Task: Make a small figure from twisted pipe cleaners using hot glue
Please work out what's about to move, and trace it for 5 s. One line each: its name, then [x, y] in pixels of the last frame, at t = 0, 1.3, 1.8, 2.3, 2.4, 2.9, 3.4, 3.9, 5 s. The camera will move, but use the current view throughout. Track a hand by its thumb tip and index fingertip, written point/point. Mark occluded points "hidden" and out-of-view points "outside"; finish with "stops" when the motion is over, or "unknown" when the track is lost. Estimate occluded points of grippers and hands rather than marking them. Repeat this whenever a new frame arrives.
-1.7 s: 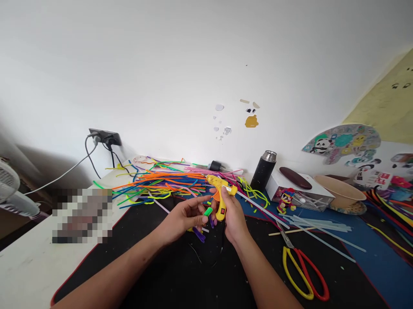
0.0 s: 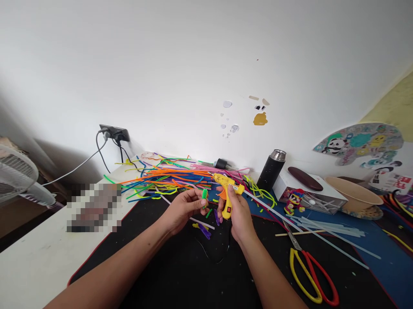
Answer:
yellow hot glue gun: [227, 190] [227, 190] [228, 189] [228, 190] [227, 189] [223, 191] [229, 208] [219, 194] [221, 195]
yellow and green pipe cleaner piece: [204, 197] [202, 193] [203, 196] [204, 197] [204, 198] [191, 185] [191, 185] [193, 187] [198, 191]
left hand: [208, 200]/[204, 199] [203, 195]/[203, 191] [206, 198]/[209, 194] [207, 199]/[211, 195] [207, 199]/[211, 196] [195, 186]/[193, 187] [194, 187]/[193, 188] [196, 189]/[194, 190] [200, 190]/[197, 190]
right hand: [230, 185]/[218, 189] [230, 185]/[218, 190] [231, 185]/[218, 189] [230, 185]/[218, 190] [230, 185]/[218, 190] [225, 186]/[216, 192] [220, 206]/[223, 223] [216, 191]/[212, 202] [216, 195]/[219, 216]

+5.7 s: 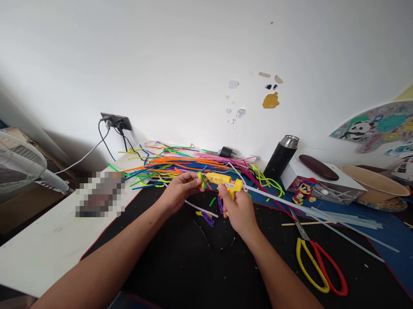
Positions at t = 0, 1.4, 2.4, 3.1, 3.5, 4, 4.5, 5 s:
yellow and green pipe cleaner piece: [201, 180] [199, 178] [197, 175] [196, 174] stops
left hand: [203, 180]/[201, 179] [201, 178]/[198, 177] [198, 176]/[195, 175] [197, 175]/[194, 175] [197, 175]/[194, 174] stops

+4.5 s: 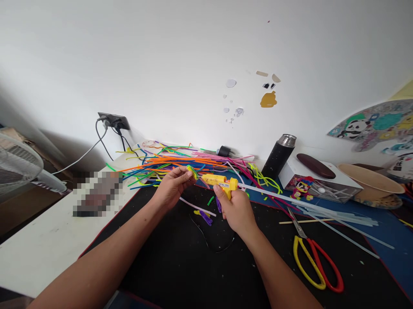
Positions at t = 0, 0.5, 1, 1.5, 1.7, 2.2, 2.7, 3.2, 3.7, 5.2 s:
yellow hot glue gun: [220, 183] [221, 183] [219, 183] [219, 184] [219, 183] [218, 182] [227, 195] [236, 224] [234, 221] [237, 225]
yellow and green pipe cleaner piece: [192, 173] [192, 172] [192, 173] [191, 172] [191, 171] [176, 162] [180, 165] [182, 167] [182, 167] [190, 172]
folded purple pipe cleaner piece: [206, 218] [206, 218] [206, 218] [206, 218] [206, 218] [206, 218] [206, 218] [206, 218] [206, 218] [200, 206]
left hand: [193, 173]/[189, 172] [193, 173]/[189, 172] [193, 173]/[189, 172] [192, 172]/[189, 172] [192, 171]/[188, 172] [180, 162]/[176, 165] [181, 165]/[179, 167] [182, 166]/[181, 169] [182, 166]/[181, 169] [192, 172]/[189, 174]
right hand: [215, 185]/[224, 209] [215, 184]/[224, 208] [215, 185]/[223, 209] [214, 185]/[223, 208] [214, 185]/[223, 208] [215, 185]/[220, 204] [232, 187]/[226, 198] [248, 214]/[235, 217] [245, 213]/[228, 225] [202, 207]/[203, 211]

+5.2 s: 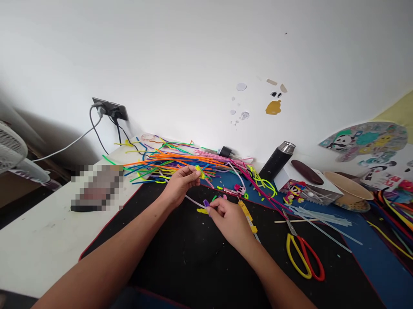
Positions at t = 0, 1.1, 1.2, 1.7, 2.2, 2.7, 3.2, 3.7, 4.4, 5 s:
yellow and green pipe cleaner piece: [199, 172] [210, 180] [210, 181] [210, 181] [210, 183] [211, 182] [215, 182] [216, 183] stops
folded purple pipe cleaner piece: [206, 204] [215, 181] [214, 182] [214, 183] [213, 186] [210, 190] [212, 189] [213, 185] stops
left hand: [202, 172]/[198, 173] [212, 181]/[209, 181] [212, 182]/[209, 181] [213, 183]/[210, 181] [214, 185]/[209, 184] [215, 186]/[210, 185] [213, 184]/[210, 185] [217, 188]/[212, 184] stops
right hand: [209, 206]/[209, 210] [216, 180]/[216, 186] [215, 181]/[215, 187] [214, 182]/[214, 188] [213, 183]/[214, 189] [211, 184]/[214, 190] [212, 183]/[213, 183] [216, 180]/[218, 183] [219, 178]/[218, 185] [219, 178]/[219, 187]

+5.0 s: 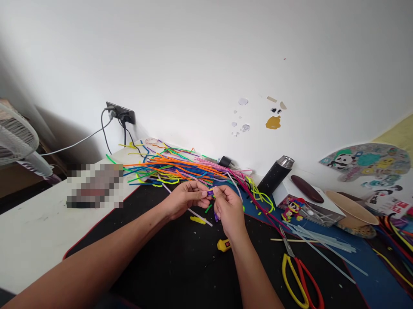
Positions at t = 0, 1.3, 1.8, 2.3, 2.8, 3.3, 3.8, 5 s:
left hand: [210, 194]/[207, 193] [214, 198]/[207, 202] [213, 200]/[211, 202] [212, 198]/[210, 199] [211, 197]/[210, 192] [203, 180]/[201, 192] [209, 188]/[203, 193] [212, 197]/[209, 205]

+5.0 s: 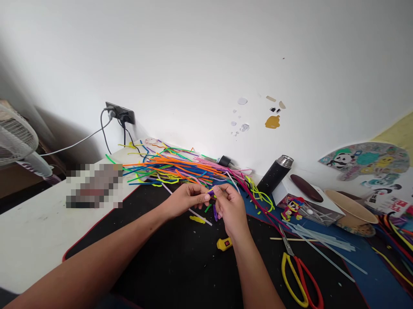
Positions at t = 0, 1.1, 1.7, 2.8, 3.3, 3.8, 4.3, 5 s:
yellow and green pipe cleaner piece: [212, 195] hidden [212, 193] [211, 188] [207, 184] [207, 186] [202, 183] [202, 187]
left hand: [212, 196]/[208, 204] [213, 198]/[206, 205] [214, 196]/[206, 204] [206, 184]/[210, 195] [206, 187]/[208, 183] [208, 193]/[209, 185] [207, 188]/[203, 186] [202, 183]/[203, 183]
right hand: [214, 185]/[215, 192] [212, 187]/[212, 195] [215, 184]/[216, 195] [217, 183]/[215, 186] [217, 183]/[214, 188] [210, 186]/[209, 189] [207, 187]/[206, 189] [207, 188]/[205, 196]

